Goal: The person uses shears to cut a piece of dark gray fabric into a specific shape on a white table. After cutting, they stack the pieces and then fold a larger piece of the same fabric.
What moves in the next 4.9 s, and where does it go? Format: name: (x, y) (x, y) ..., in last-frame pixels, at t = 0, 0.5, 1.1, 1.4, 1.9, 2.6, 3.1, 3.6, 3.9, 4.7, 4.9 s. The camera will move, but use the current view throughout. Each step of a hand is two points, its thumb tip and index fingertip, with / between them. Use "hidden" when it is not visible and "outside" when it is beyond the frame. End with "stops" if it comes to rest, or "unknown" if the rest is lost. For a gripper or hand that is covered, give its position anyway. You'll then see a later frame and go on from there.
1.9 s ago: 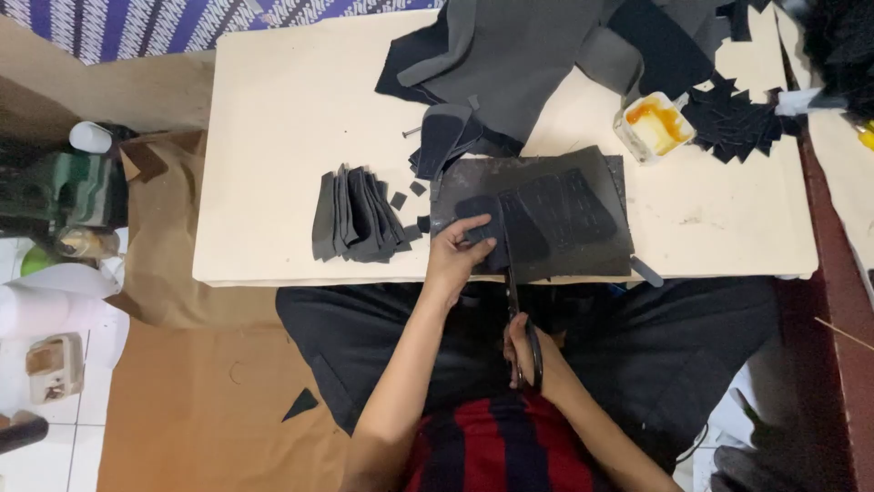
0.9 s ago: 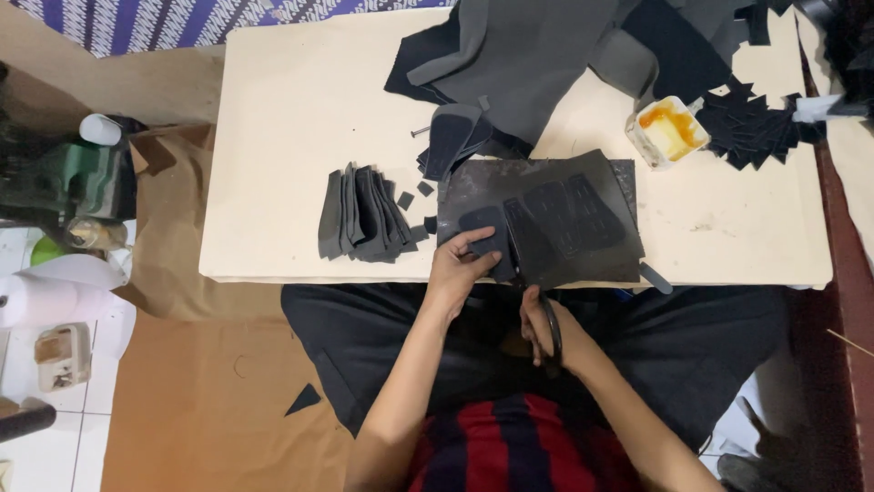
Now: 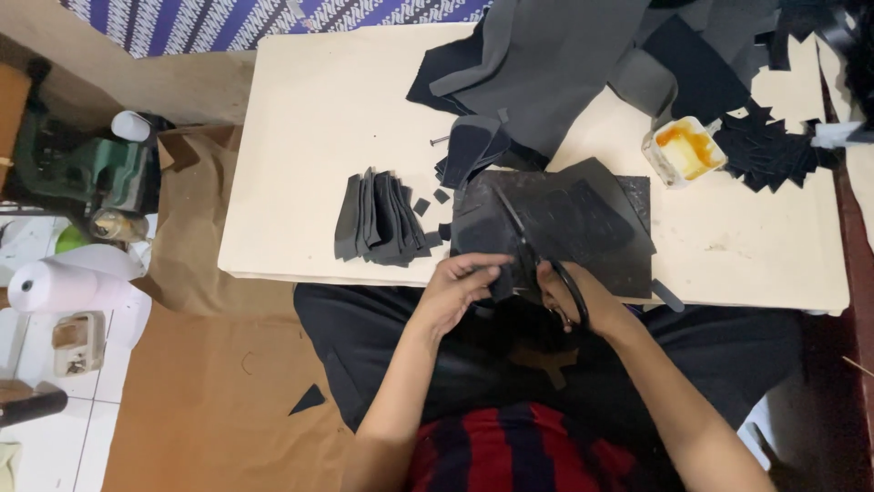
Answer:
black shears: (535, 260) (539, 332) (581, 329) (603, 344) (597, 346) (583, 348) (586, 345) (593, 354) (581, 374) (559, 339) (560, 338)
dark gray fabric sheet with glued patches: (574, 223) (574, 223) (574, 223) (574, 223) (574, 223) (574, 223) (574, 223) (589, 229) (557, 226) (555, 240) (555, 239)
cut gray fabric piece: (486, 249) (450, 244) (456, 218) (457, 145) (472, 135) (470, 139) (443, 145) (438, 162) stops
small stack of cut fabric pieces: (472, 148) (472, 148) (472, 148) (472, 148) (477, 144) (469, 146) (442, 151) (438, 166) stops
left hand: (502, 270)/(504, 252) (496, 255)/(490, 234) (473, 252)/(468, 226) (429, 172)/(449, 170) (493, 140)/(445, 129) (478, 163)/(449, 145) (465, 182)/(411, 141) (561, 256)/(543, 235) (528, 231)/(531, 214) (535, 269)/(532, 239) (536, 270)/(531, 231)
right hand: (539, 258)/(546, 304) (545, 383)/(510, 336) (586, 365)/(551, 358) (607, 368)/(572, 372) (595, 365)/(570, 375) (578, 362)/(561, 374) (582, 365)/(564, 375) (584, 380)/(564, 380) (582, 399)/(562, 401) (564, 354)/(552, 379) (564, 357)/(553, 381)

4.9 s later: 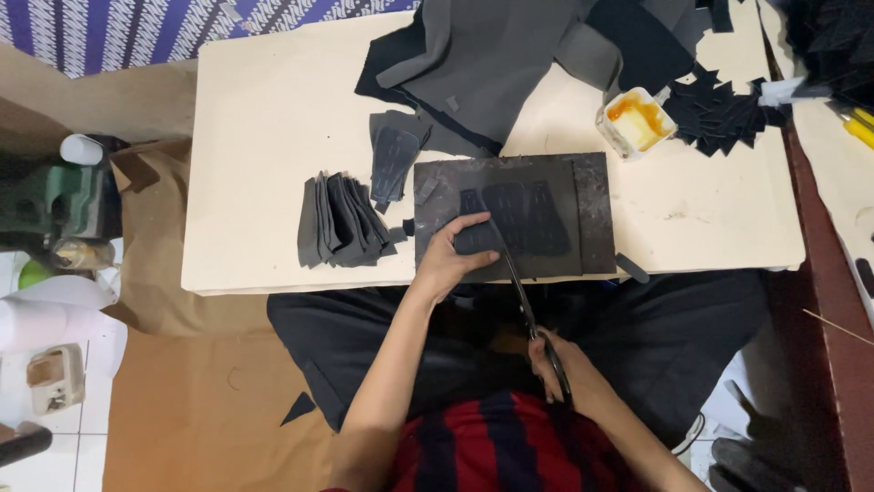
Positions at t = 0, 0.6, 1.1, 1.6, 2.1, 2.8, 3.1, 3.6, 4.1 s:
black shears: (530, 320) (527, 302) (516, 291) (515, 291) (514, 282) (504, 270) (512, 330) (515, 345) (515, 348)
cut gray fabric piece: hidden hidden hidden (469, 242) (467, 244) (431, 263) (400, 289) (423, 340) (429, 357)
left hand: (499, 255)/(492, 217) (481, 231)/(469, 197) (481, 240)/(465, 197) (478, 241)/(462, 198) (480, 242)/(463, 197) (445, 235)/(437, 219) (438, 254)/(444, 261) (476, 293)/(475, 303) (481, 301)/(479, 313)
right hand: (533, 339)/(528, 363) (531, 311)/(521, 328) (520, 295)/(513, 330) (516, 283)/(513, 325) (508, 268)/(501, 313) (501, 261)/(498, 313) (530, 377)/(493, 334) (542, 386)/(499, 366) (529, 386)/(502, 369)

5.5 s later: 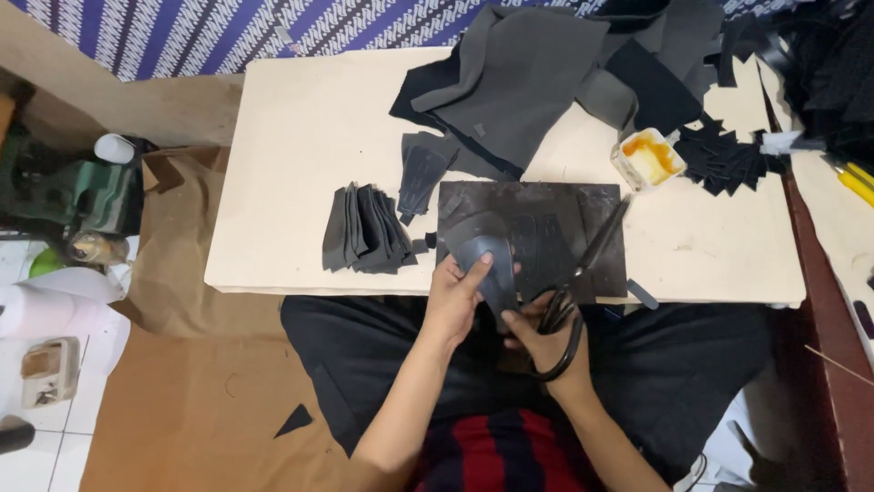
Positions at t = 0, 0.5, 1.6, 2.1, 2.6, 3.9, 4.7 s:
black shears: (571, 290) (580, 304) (607, 302) (588, 303) (544, 332) (543, 358) (536, 349)
dark gray fabric sheet with glued patches: (542, 247) (542, 247) (530, 233) (470, 219) (481, 216) (489, 202) (506, 215)
cut gray fabric piece: (486, 265) (423, 164) stops
left hand: (498, 252)/(497, 244) (424, 155)/(400, 149) (503, 241)/(514, 239) (494, 247)/(467, 221) (521, 240)/(501, 218) (500, 214)/(423, 144) (518, 264)/(523, 204)
right hand: (505, 314)/(532, 309) (526, 327)/(546, 327) (565, 318)/(570, 293) (561, 336)/(551, 320) (542, 376)/(519, 349) (561, 411)/(528, 397) (567, 387)/(507, 381)

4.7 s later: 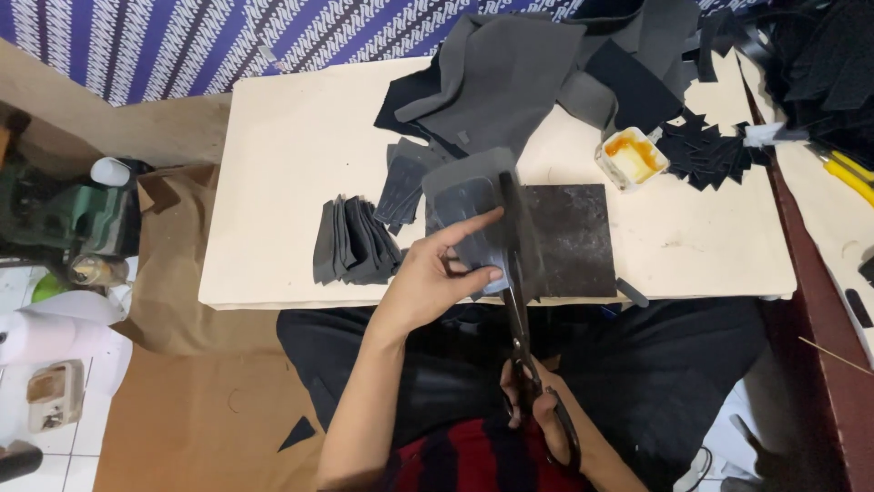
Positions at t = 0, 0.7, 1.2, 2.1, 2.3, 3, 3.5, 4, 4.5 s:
black shears: (523, 355) (526, 351) (538, 352) (557, 335) (559, 331) (555, 282) (551, 285) (547, 292) (593, 314)
dark gray fabric sheet with glued patches: (483, 225) (493, 239) (505, 239) (531, 266) (536, 265) (554, 245) (523, 241) stops
cut gray fabric piece: hidden hidden hidden hidden hidden (522, 250) (465, 221) (460, 248) (407, 178)
left hand: (499, 273)/(501, 213) (505, 285)/(505, 223) (522, 287)/(516, 213) (536, 318)/(543, 237) (539, 320)/(550, 239) (530, 292)/(539, 217) (492, 237)/(481, 203) (455, 246)/(406, 198) (397, 182)/(370, 144)
right hand: (552, 393)/(498, 388) (545, 397)/(514, 393) (521, 368)/(525, 394) (560, 360)/(536, 370) (561, 354)/(539, 368) (549, 293)/(539, 307) (543, 322)/(526, 314) (498, 314)/(519, 310) (547, 331)/(562, 337)

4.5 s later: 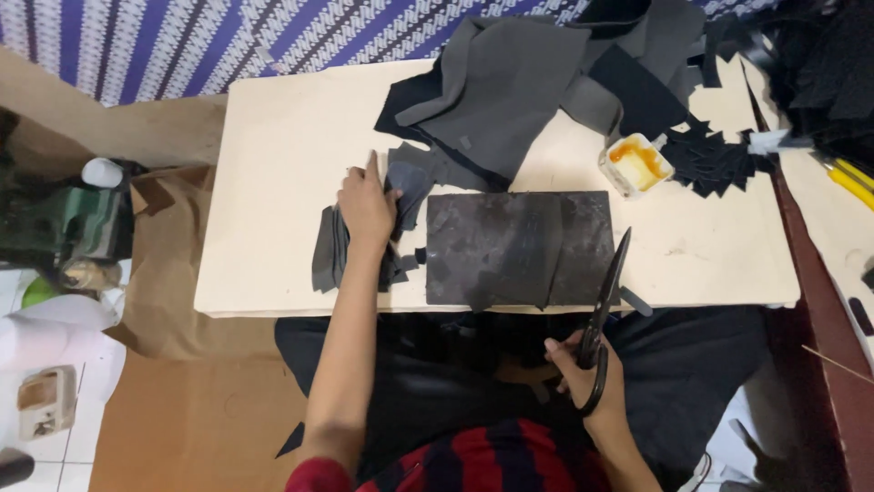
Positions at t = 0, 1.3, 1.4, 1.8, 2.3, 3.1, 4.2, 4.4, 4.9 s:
black shears: (597, 325) (556, 385) (552, 386) (552, 386) (555, 392) (560, 412) (551, 396) (543, 391) (549, 383)
dark gray fabric sheet with glued patches: (527, 250) (508, 254) (512, 264) (516, 278) (534, 302) (540, 345) (494, 347) (484, 348) (485, 340)
left hand: (397, 188)/(370, 150) (520, 285)/(510, 224) (524, 295)/(516, 236) (527, 307)/(519, 249) (542, 335)/(538, 271) (540, 330)/(538, 281) (524, 329)/(520, 332) (523, 329)/(515, 341) (526, 319)/(521, 332)
right hand: (550, 342)/(565, 348) (567, 426)/(525, 381) (574, 431)/(521, 388) (564, 447)/(523, 406) (530, 425)/(530, 369) (522, 428)/(535, 385) (581, 464)/(532, 427) (530, 419)/(527, 421) (575, 438)/(523, 405)

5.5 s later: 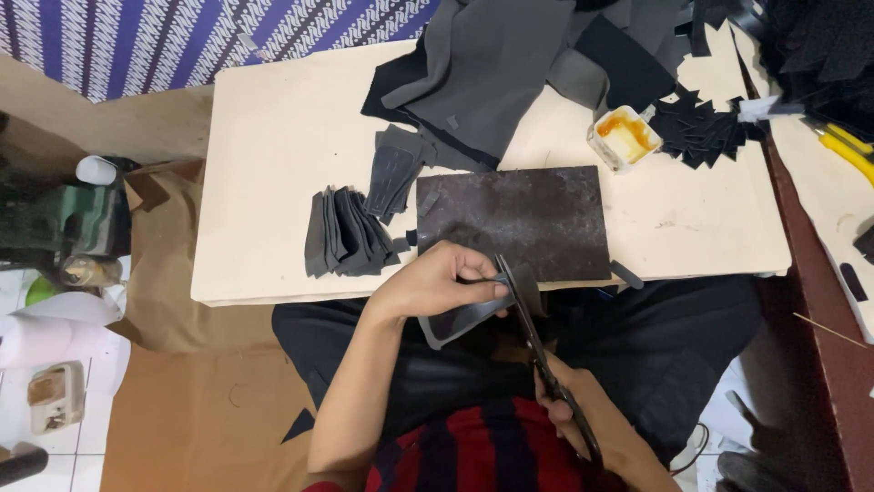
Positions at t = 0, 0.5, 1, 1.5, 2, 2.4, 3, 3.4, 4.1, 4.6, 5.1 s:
black shears: (538, 355) (578, 312) (570, 286) (588, 264) (513, 361) (521, 355) (529, 345) (535, 341) (569, 308) (545, 268) (549, 211)
dark gray fabric sheet with glued patches: (464, 314) (512, 347) (503, 328) (469, 275) (435, 230) (447, 256) (462, 267) (459, 266) (408, 208) (398, 169) (406, 169)
left hand: (508, 293)/(507, 306) (527, 304)/(527, 299) (494, 320)/(482, 320) (491, 272)/(485, 261) (454, 223)/(432, 189) (466, 251)/(447, 220) (489, 262)/(472, 228) (495, 269)/(483, 232) (414, 202)/(423, 203) (422, 175)/(429, 165) (405, 168)/(381, 164)
right hand: (530, 374)/(530, 389) (518, 372)/(547, 333) (525, 337)/(551, 324) (529, 289)/(561, 279) (522, 397)/(487, 364) (525, 402)/(496, 360) (533, 384)/(499, 342) (534, 374)/(511, 364) (561, 329)/(549, 343) (533, 283)/(553, 291) (550, 231)/(579, 218)

